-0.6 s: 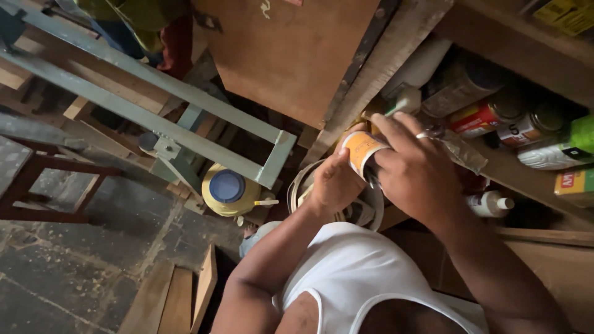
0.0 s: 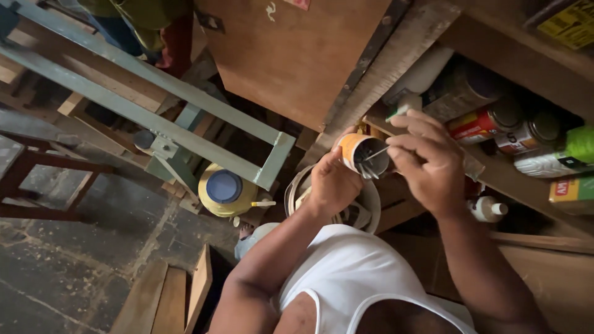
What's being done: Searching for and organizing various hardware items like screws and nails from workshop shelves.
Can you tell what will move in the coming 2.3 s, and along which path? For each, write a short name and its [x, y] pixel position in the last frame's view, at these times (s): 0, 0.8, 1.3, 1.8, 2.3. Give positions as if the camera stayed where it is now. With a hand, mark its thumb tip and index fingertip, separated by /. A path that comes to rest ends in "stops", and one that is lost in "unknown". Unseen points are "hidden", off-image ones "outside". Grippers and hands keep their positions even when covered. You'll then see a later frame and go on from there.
small orange can of nails: [363, 153] [357, 144] [340, 115] [297, 113] [191, 140]
long metal nail: [377, 153] [373, 118] [371, 94] hidden hidden
left hand: [338, 149]/[353, 127] [335, 139]/[358, 119] [316, 104]/[342, 85] [268, 105]/[289, 84] [174, 156]/[180, 134]
right hand: [390, 152]/[389, 144] [376, 140]/[377, 130] [382, 110]/[384, 105] [370, 136]/[372, 136] [264, 85]/[259, 84]

